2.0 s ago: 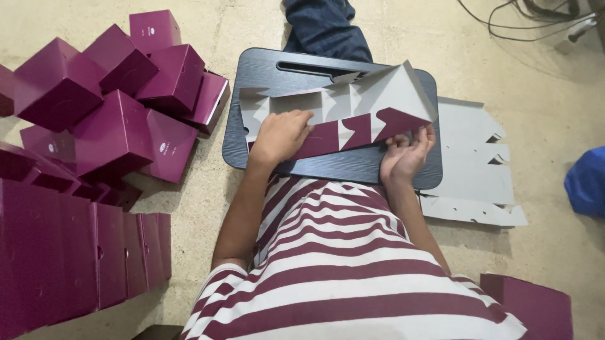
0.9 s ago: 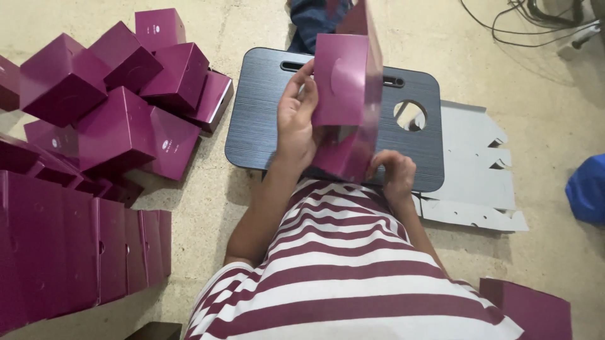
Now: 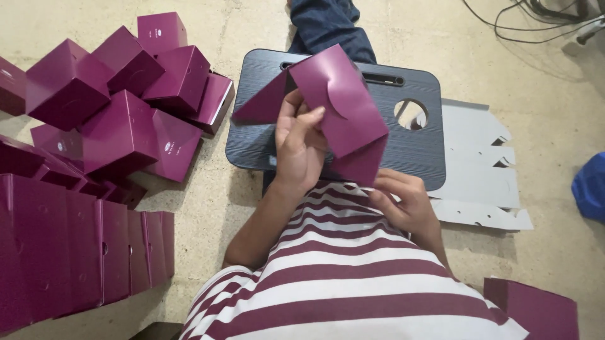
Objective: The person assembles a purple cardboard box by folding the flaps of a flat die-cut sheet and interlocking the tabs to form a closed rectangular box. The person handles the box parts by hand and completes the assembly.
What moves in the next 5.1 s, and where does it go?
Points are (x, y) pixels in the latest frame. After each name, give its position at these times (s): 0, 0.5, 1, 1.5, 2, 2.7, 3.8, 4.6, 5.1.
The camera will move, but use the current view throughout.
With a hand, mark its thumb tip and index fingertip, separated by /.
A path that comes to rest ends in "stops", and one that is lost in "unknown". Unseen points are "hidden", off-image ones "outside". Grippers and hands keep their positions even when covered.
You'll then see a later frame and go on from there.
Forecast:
purple die-cut cardboard box: (333, 109) (357, 116) (352, 123) (347, 117) (351, 117) (352, 119) (349, 121) (326, 114) (321, 114)
left hand: (318, 109)/(308, 90) (333, 129)/(319, 106) (336, 129)/(320, 112) (342, 128)/(318, 111) (356, 133)/(329, 118) (363, 138)/(335, 121) (353, 127)/(340, 110) (347, 171)/(350, 156) (344, 154)/(344, 141)
right hand: (375, 191)/(364, 186) (441, 152)/(430, 138) (468, 138)/(457, 160) (410, 144)/(401, 150) (401, 138)/(391, 148) (392, 142)/(395, 151) (388, 152)/(390, 117) (395, 74)/(382, 87) (360, 164)/(361, 135)

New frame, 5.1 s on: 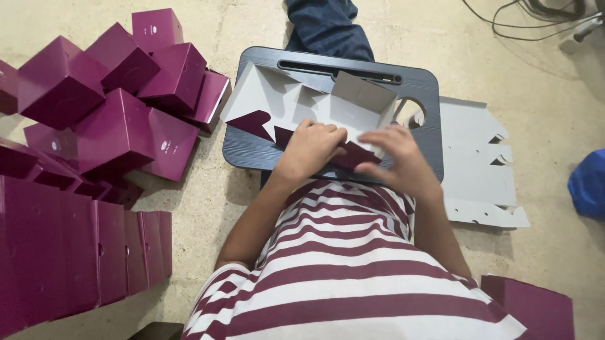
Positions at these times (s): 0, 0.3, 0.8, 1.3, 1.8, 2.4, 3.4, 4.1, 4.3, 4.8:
purple die-cut cardboard box: (320, 111) (319, 110) (346, 110) (347, 112) (347, 115) (342, 123) (409, 72) (419, 132) (392, 125) (393, 131)
left hand: (343, 152)/(343, 139) (341, 146)/(347, 137) (358, 94)/(365, 91) (361, 98)/(371, 92) (365, 101)/(378, 89) (370, 123)/(379, 100) (399, 163)/(388, 155) (359, 133)/(372, 132) (345, 130)/(358, 131) (328, 124)/(335, 136)
right hand: (359, 163)/(361, 133) (373, 144)/(373, 130) (418, 83)/(422, 70) (405, 87)/(408, 74) (384, 98)/(386, 83) (382, 123)/(374, 113) (435, 101)/(441, 90) (364, 133)/(396, 119) (344, 158)/(348, 156) (347, 153)/(347, 153)

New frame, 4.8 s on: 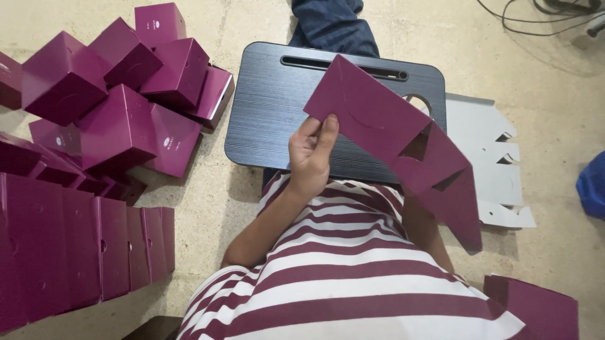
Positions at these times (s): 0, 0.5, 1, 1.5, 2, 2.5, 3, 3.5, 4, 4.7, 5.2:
purple die-cut cardboard box: (397, 132) (397, 128) (389, 128) (383, 114) (382, 111) (398, 104) (409, 106) (411, 102) (398, 86) (367, 69) (400, 78)
left hand: (330, 125)/(337, 137) (321, 123)/(329, 131) (335, 134)/(343, 128) (345, 129)/(352, 123) (345, 126)/(353, 124) (311, 138)/(313, 138) (357, 174)/(305, 124) (356, 159)/(314, 118) (334, 128)/(307, 96) (331, 125)/(274, 82) (338, 138)/(279, 97)
right hand: (350, 153)/(350, 154) (387, 175)/(384, 174) (403, 181)/(397, 180) (390, 156)/(381, 157) (370, 118)/(358, 120) (410, 97)/(388, 109) (447, 109)/(401, 114) (416, 99)/(449, 61) (429, 102)/(392, 111) (378, 141)/(346, 147) (387, 126)/(356, 140)

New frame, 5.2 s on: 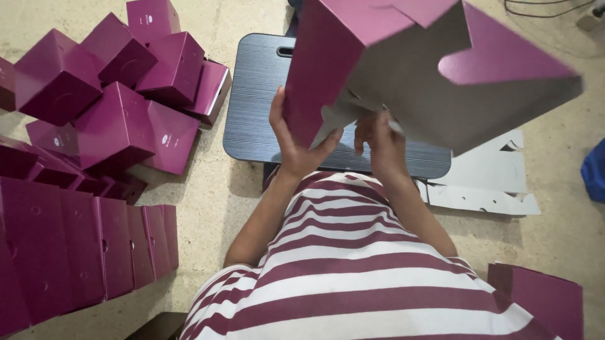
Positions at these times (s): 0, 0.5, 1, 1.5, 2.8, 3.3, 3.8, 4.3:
purple die-cut cardboard box: (397, 66) (379, 52) (388, 57) (378, 53) (365, 54) (339, 56) (328, 114) (337, 116)
left hand: (335, 130)/(273, 90) (320, 120)/(257, 86) (315, 120)/(260, 76) (296, 90)/(273, 72) (331, 109)/(278, 82) (326, 111)/(290, 89) (299, 102)/(282, 79) (291, 97)/(290, 86)
right hand: (385, 116)/(354, 132) (382, 111)/(366, 121) (377, 108)/(368, 113) (377, 116)/(368, 124) (351, 106)/(339, 123) (367, 100)/(368, 88) (381, 103)/(368, 93) (383, 105)/(381, 87)

